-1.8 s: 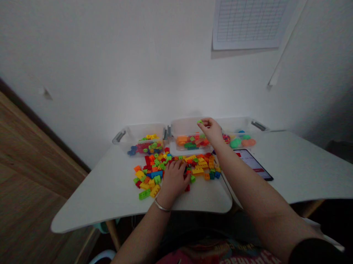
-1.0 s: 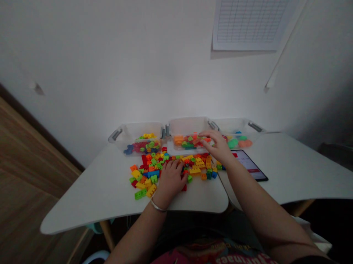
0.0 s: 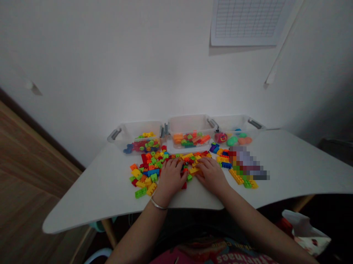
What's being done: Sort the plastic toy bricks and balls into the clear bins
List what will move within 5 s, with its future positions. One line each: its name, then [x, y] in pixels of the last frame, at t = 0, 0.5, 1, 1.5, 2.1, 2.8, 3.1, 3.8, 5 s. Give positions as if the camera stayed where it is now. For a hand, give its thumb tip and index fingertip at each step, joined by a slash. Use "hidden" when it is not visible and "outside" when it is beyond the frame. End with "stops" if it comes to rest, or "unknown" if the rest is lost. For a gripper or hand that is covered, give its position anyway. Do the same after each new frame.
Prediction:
long yellow brick: [194, 171] [193, 168] [195, 171] [204, 150] [204, 119] [203, 126] [202, 129] stops
right hand: [198, 172]/[195, 167] [197, 172]/[194, 171] [197, 172]/[195, 168] [204, 153]/[206, 150] [203, 122]/[206, 122] [200, 124]/[201, 123] [204, 144]/[203, 141] [193, 171]/[194, 165] [197, 166]/[196, 167]

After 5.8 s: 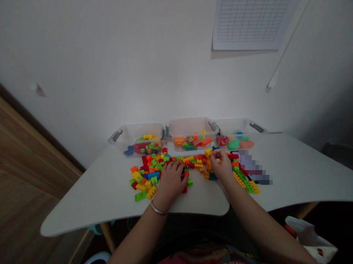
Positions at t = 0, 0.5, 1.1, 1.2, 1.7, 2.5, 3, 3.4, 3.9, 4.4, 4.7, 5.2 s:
small yellow brick: [208, 153] [200, 124] hidden hidden hidden hidden hidden hidden hidden hidden hidden hidden
small yellow brick: hidden hidden hidden hidden hidden hidden [203, 168] [206, 162] [214, 124] hidden hidden hidden
right hand: [210, 155]/[212, 156] [203, 126]/[204, 127] [197, 130]/[197, 130] [199, 133]/[197, 131] [199, 168]/[202, 167] [200, 170]/[201, 169] [202, 169]/[203, 168] [204, 164]/[204, 160] [213, 125]/[213, 121] [193, 128]/[193, 125] [194, 127]/[192, 126] [194, 153]/[193, 152]

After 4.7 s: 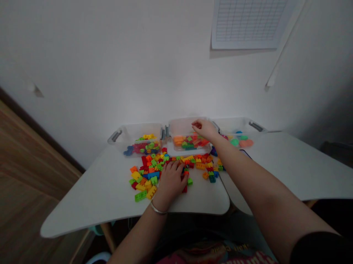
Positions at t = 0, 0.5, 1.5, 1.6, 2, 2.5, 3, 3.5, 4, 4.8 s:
small red brick: hidden hidden [194, 169] [193, 171] [192, 171] [195, 166] [204, 124] hidden hidden hidden
right hand: [193, 127]/[192, 126] [194, 153]/[192, 152] [196, 169]/[193, 169] [196, 168]/[193, 166] [192, 174]/[190, 167] [195, 168]/[195, 165] [203, 126]/[204, 125] [203, 128]/[202, 129] [200, 158]/[197, 152] [199, 174]/[195, 168]

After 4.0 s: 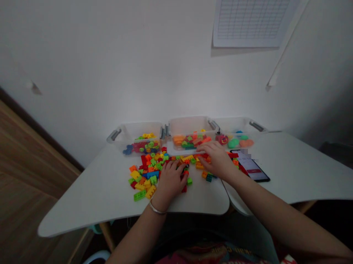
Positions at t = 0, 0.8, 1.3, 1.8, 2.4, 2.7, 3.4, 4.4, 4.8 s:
wide orange-yellow brick: [200, 166] [195, 166] [195, 167] [194, 173] [208, 126] [205, 128] hidden hidden hidden
dark teal brick: [209, 177] [209, 177] [209, 177] [209, 177] [209, 177] [209, 177] [209, 177] [203, 175] [202, 175]
right hand: [200, 157]/[197, 152] [199, 174]/[195, 168] [200, 172]/[196, 165] [199, 174]/[194, 171] [211, 129]/[208, 124] [208, 127]/[207, 124] [206, 156]/[202, 149] [202, 177]/[196, 172] [203, 177]/[202, 173]

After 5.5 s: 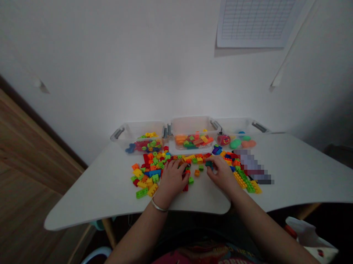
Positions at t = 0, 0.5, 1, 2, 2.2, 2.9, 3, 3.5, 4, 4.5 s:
dark teal brick: [209, 164] [212, 126] hidden hidden hidden hidden hidden hidden hidden hidden
tiny dark toy piece: hidden hidden hidden hidden hidden hidden hidden [195, 160] [233, 120] hidden
right hand: [209, 167]/[205, 162] [212, 129]/[213, 126] [208, 128]/[207, 128] [193, 168]/[189, 164] [193, 168]/[189, 165] [192, 169]/[190, 164] [191, 169]/[190, 165] [196, 161]/[194, 157] [232, 124]/[232, 119] [230, 130]/[228, 133]

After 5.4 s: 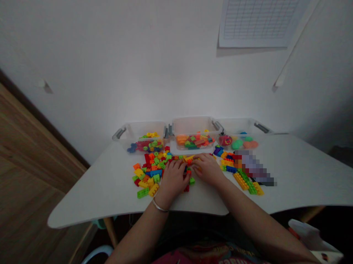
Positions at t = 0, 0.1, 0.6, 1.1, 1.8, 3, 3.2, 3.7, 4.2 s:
small orange brick: hidden hidden hidden hidden [186, 161] [150, 135] hidden hidden hidden
left hand: [189, 173]/[188, 164] [189, 173]/[188, 164] [189, 173]/[188, 164] [191, 166]/[193, 161] [192, 161]/[192, 161] [155, 135]/[157, 133] [160, 147]/[161, 144] [161, 167]/[162, 163] [170, 154]/[174, 149]

